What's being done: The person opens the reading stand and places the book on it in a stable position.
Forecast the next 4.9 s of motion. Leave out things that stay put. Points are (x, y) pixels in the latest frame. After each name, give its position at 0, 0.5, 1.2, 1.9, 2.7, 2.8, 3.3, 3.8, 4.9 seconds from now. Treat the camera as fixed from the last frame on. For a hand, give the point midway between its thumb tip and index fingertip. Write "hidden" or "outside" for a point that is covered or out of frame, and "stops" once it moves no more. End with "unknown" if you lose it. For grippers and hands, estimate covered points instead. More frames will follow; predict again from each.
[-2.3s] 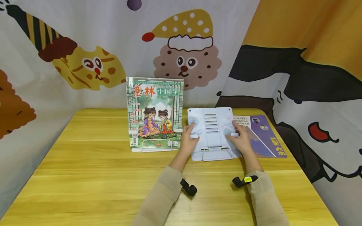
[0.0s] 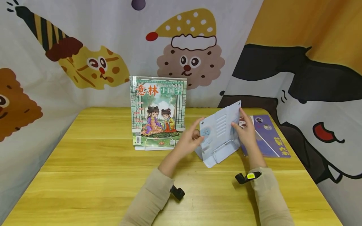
left hand: (206, 128) (212, 135) (222, 136) (231, 139) (206, 146) (205, 147) stops
right hand: (238, 116) (234, 112) (229, 107) (229, 105) (232, 106) (231, 106) (230, 106) (229, 106) (213, 110)

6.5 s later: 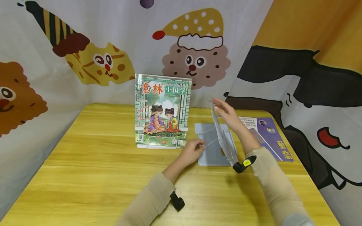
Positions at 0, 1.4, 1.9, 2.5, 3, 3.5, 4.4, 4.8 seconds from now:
light blue reading stand: (222, 137) (223, 137) (225, 139) (221, 140) (219, 137) (217, 130) (217, 125) (217, 125)
left hand: (207, 145) (222, 135) (214, 131) (204, 123) (202, 113) (203, 108) (203, 103) (203, 113)
right hand: (216, 104) (217, 102) (230, 106) (238, 113) (241, 116) (241, 112) (240, 107) (247, 117)

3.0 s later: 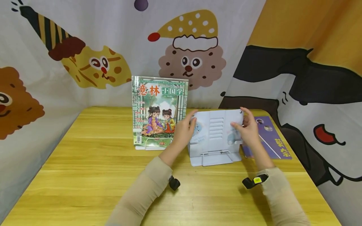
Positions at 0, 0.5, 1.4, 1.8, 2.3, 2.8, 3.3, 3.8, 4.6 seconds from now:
light blue reading stand: (216, 136) (215, 130) (214, 125) stops
purple and white book: (265, 137) (265, 137) (265, 137) (265, 137) (265, 137) (260, 137) (260, 136) (259, 137) (260, 144)
left hand: (199, 114) (200, 108) (200, 103) (200, 113) (216, 127) (239, 147) (247, 147) (248, 147) (248, 155)
right hand: (238, 116) (238, 112) (237, 106) (244, 116) (262, 127) (276, 134) (277, 138) (276, 139) (278, 147)

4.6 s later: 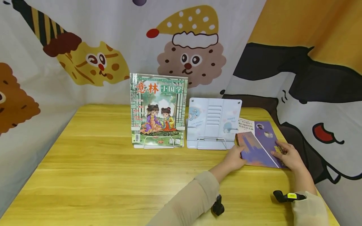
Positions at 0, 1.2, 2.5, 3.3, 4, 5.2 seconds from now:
purple and white book: (260, 143) (262, 144) (235, 107) (220, 98) (216, 112) (215, 119)
left hand: (247, 154) (241, 152) (209, 103) (201, 92) (199, 105) (197, 112)
right hand: (277, 146) (286, 142) (258, 105) (241, 95) (236, 108) (236, 113)

